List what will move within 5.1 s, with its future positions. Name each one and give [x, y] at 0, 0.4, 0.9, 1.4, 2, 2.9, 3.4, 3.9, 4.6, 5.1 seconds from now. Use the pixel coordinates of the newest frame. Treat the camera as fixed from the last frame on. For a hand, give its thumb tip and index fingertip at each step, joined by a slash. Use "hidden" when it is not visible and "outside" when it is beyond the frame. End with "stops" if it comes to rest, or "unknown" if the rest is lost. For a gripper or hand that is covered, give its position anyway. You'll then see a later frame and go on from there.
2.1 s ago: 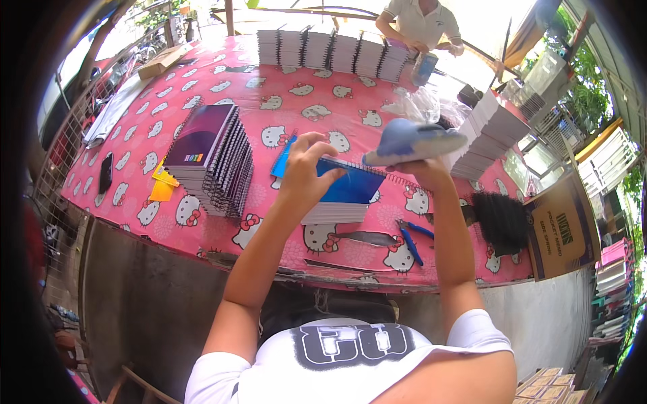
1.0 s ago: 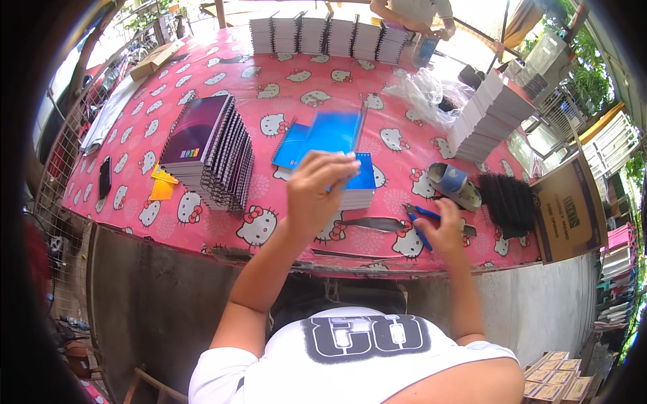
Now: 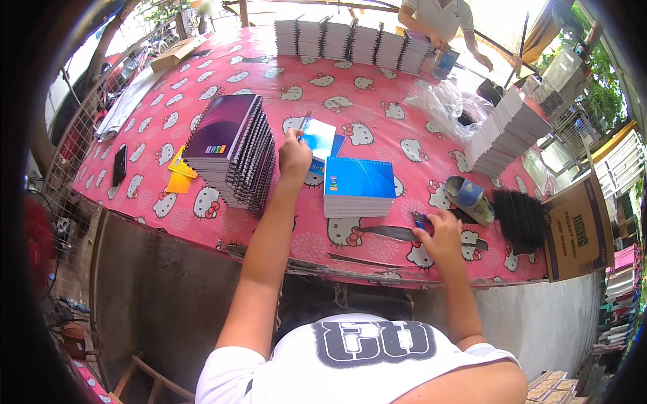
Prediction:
blue and gray slide sandal: [470, 199] [470, 199] [470, 199] [470, 199] [470, 199] [470, 199] [470, 199] [470, 199] [467, 198] [434, 152]
blue-handled pliers: [421, 223] [424, 225] [428, 227] [435, 230] stops
small blue notebook: [359, 177] [375, 174] [380, 170] [350, 178] [374, 175] [377, 181] [378, 183] [375, 182] [372, 178] [379, 177]
black spiral coil: hidden hidden hidden hidden hidden [429, 178] [414, 174] [409, 172] [418, 174] [410, 176]
left hand: [302, 139]/[300, 132] [310, 151]/[313, 145] [317, 158]/[320, 151] [339, 152]/[325, 138] [368, 166]/[372, 143] [392, 172]/[384, 163] [390, 172]/[390, 160] [385, 170]/[379, 165] [377, 173]/[374, 161] [386, 177]/[377, 157]
right hand: [418, 225]/[427, 211] [337, 198]/[324, 188] [341, 194]/[329, 189] [360, 174]/[348, 157] [375, 184]/[388, 167] [417, 179]/[418, 166] [408, 178]/[405, 174] [397, 174]/[403, 166] [469, 190]/[477, 180] [445, 168]/[444, 149]

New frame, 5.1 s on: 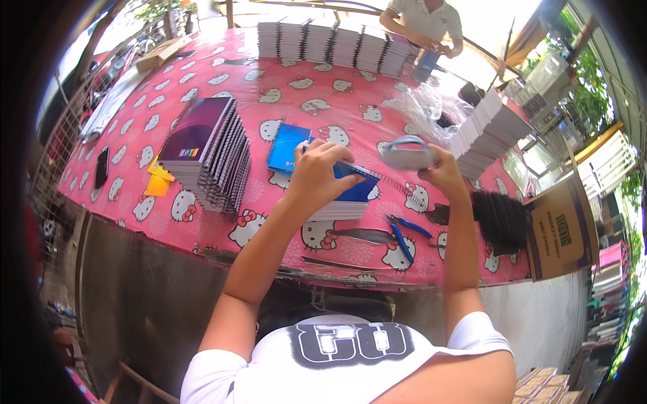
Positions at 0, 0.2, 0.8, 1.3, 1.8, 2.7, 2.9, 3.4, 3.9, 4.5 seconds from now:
blue and gray slide sandal: [408, 154] [411, 160] [402, 138] [352, 140] [444, 198] stops
blue-handled pliers: [403, 231] [403, 231] [403, 231] [403, 231] [403, 231] [356, 225] [405, 218] [405, 230] stops
small blue notebook: [351, 180] [350, 181] [340, 180] [335, 178] [340, 164] [332, 172] [305, 119] [294, 140] stops
small blue notebook: hidden hidden hidden [331, 183] [331, 183] [331, 183] [331, 183] [331, 183] [328, 181] [327, 168]
black spiral coil: [382, 178] [379, 179] [360, 168] [347, 170] [344, 151] [352, 171] [287, 103] [278, 126] [275, 135] [275, 135]
left hand: [357, 179]/[348, 160] [359, 180]/[349, 159] [328, 165]/[318, 148] [312, 164]/[308, 142] [326, 155]/[318, 144] [340, 188]/[334, 189] [283, 121]/[276, 121] [283, 151]/[284, 141] [279, 155]/[286, 144] [308, 163]/[309, 139]
right hand: [420, 169]/[418, 151] [406, 170]/[401, 154] [385, 160]/[375, 137] [367, 157]/[359, 135] [443, 215]/[459, 203] [370, 221]/[357, 218] [397, 224]/[405, 210] [313, 204]/[297, 192] [312, 195]/[300, 192] [363, 171]/[376, 146]

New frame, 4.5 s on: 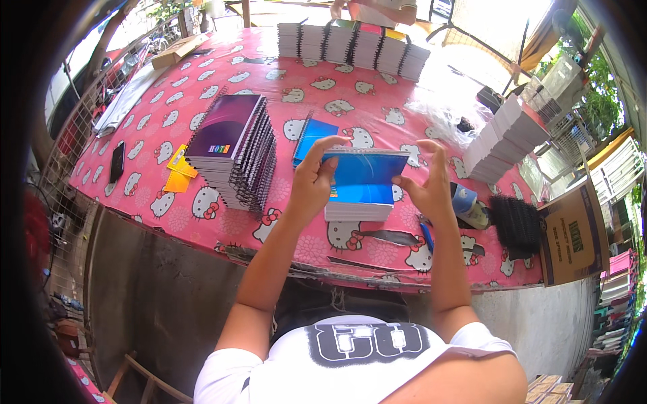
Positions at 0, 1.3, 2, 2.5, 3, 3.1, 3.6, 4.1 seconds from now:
blue and gray slide sandal: [467, 205] [467, 205] [467, 205] [467, 205] [467, 205] [467, 205] [461, 196] [438, 175]
small blue notebook: [364, 169] [382, 181] [379, 179] [377, 183] [375, 183] [376, 182] [374, 183] [381, 183]
black spiral coil: hidden [502, 202] [473, 181] [413, 177] [408, 178] [402, 174] [412, 184] [418, 186]
left hand: [339, 163]/[341, 139] [388, 173]/[380, 164] [386, 172]/[377, 163] [389, 177]/[380, 169] [384, 178]/[377, 168] [384, 178]/[377, 169] [374, 179]/[367, 164] [388, 183]/[380, 165]
right hand: [393, 174]/[407, 149] [499, 199]/[501, 197] [472, 190]/[474, 182] [403, 181]/[405, 168] [394, 178]/[401, 170] [394, 174]/[400, 169] [464, 210]/[476, 204] [446, 200]/[459, 183]

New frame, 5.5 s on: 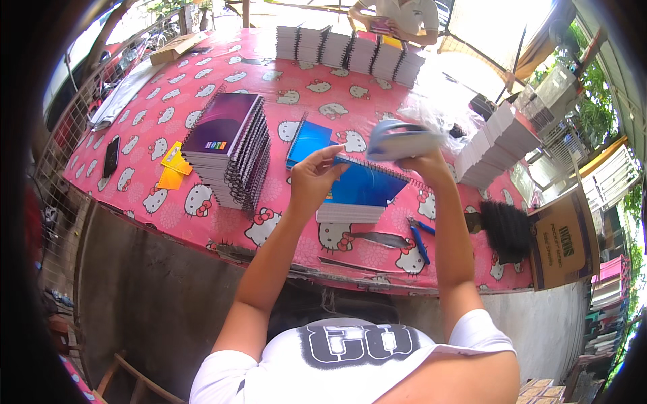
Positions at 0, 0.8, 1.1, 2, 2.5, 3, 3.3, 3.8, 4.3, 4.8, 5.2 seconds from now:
blue and gray slide sandal: [404, 141] [460, 203] stops
blue-handled pliers: [419, 234] [417, 231] [405, 225] [422, 239] stops
small blue notebook: [366, 182] [374, 181] [372, 180] [317, 141] stops
small blue notebook: hidden [336, 180] [336, 180] [336, 180] [353, 184] [356, 186] [365, 183] [358, 180] [368, 190] stops
black spiral coil: [382, 170] [390, 187] [389, 183] [301, 129] stops
black spiral coil: hidden hidden hidden hidden hidden hidden hidden hidden hidden [492, 216] [448, 193]
left hand: [348, 167]/[342, 147] [380, 203]/[375, 189] [379, 207]/[374, 199] [306, 151]/[300, 144] [315, 158]/[312, 151] [315, 152]/[309, 146] [317, 157]/[312, 151] [335, 179]/[341, 151] [367, 183]/[368, 173] [369, 184]/[370, 175] [379, 184]/[371, 177]
right hand: [398, 164]/[391, 137] [412, 238]/[425, 221] [395, 236]/[404, 216] [369, 212]/[365, 198] [336, 205]/[318, 193] [339, 195]/[325, 182] [350, 172]/[340, 155] [374, 189]/[385, 170] [405, 191]/[414, 178] [486, 220]/[489, 217] [452, 193]/[450, 184]

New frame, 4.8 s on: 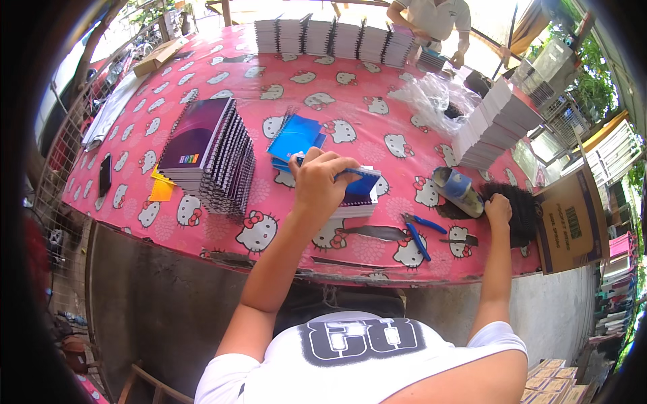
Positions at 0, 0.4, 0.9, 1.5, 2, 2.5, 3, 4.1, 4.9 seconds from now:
blue and gray slide sandal: [458, 191] [458, 191] [458, 191] [458, 191] [456, 189] [435, 145] [420, 143] [458, 198] [458, 198]
blue-handled pliers: [418, 229] [418, 229] [418, 229] [418, 229] [418, 229] [418, 229] [418, 229] [414, 225] [378, 221]
small blue notebook: [357, 182] [357, 183] [360, 187] [356, 186] [358, 182] [358, 186] [352, 183] [333, 166] [352, 169]
black spiral coil: [494, 198] [445, 179] [402, 180] [384, 172] [394, 179] [395, 187] [377, 173] [360, 165] [369, 168]
left hand: [357, 177]/[357, 168] [367, 177]/[358, 170] [367, 178]/[360, 170] [364, 176]/[358, 166] [364, 175]/[358, 162] [369, 185]/[357, 164] [347, 175]/[333, 145] [353, 199]/[344, 194] [353, 187]/[349, 191]
right hand: [488, 202]/[492, 199] [449, 179]/[446, 169] [389, 186]/[389, 174] [377, 176]/[381, 166] [461, 208]/[470, 202] [419, 159]/[418, 145] [400, 161]/[397, 144] [408, 235]/[428, 211] [380, 227]/[375, 215]

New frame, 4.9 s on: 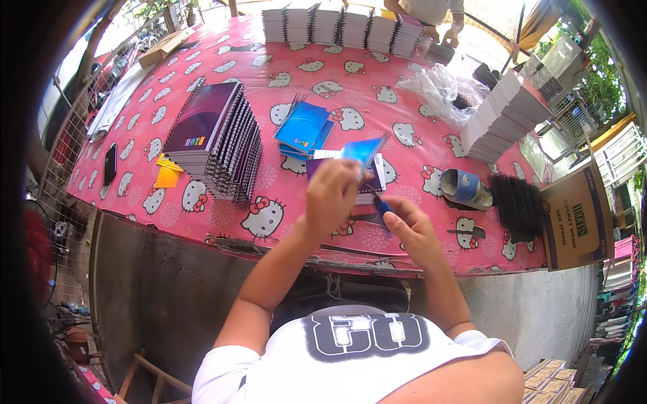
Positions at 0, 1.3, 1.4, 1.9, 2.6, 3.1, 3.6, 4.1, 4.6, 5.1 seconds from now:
blue-handled pliers: [384, 208] [441, 217] stops
small blue notebook: [359, 154] [300, 122] stops
stack of unbound purple notebooks: [366, 182] [349, 180] [353, 184] [345, 208] [344, 218] [372, 195] [347, 209] [319, 210] [319, 210] [343, 197]
black spiral coil: [376, 154] [286, 114] stops
left hand: [359, 173]/[355, 177] [340, 181]/[332, 169] [339, 188]/[326, 162] [336, 237]/[295, 172] [334, 244]/[311, 193] [370, 248]/[337, 203] [329, 199]/[313, 179] [267, 192]/[280, 192] [274, 197]/[282, 193] [320, 180]/[317, 161]
right hand: [386, 214]/[381, 202] [363, 186]/[369, 171] [367, 194]/[373, 161] [339, 244]/[377, 183] [343, 245]/[366, 201] [393, 200]/[375, 179] [339, 208]/[350, 187] [323, 224]/[310, 213] [324, 220]/[310, 211] [333, 225]/[316, 203]

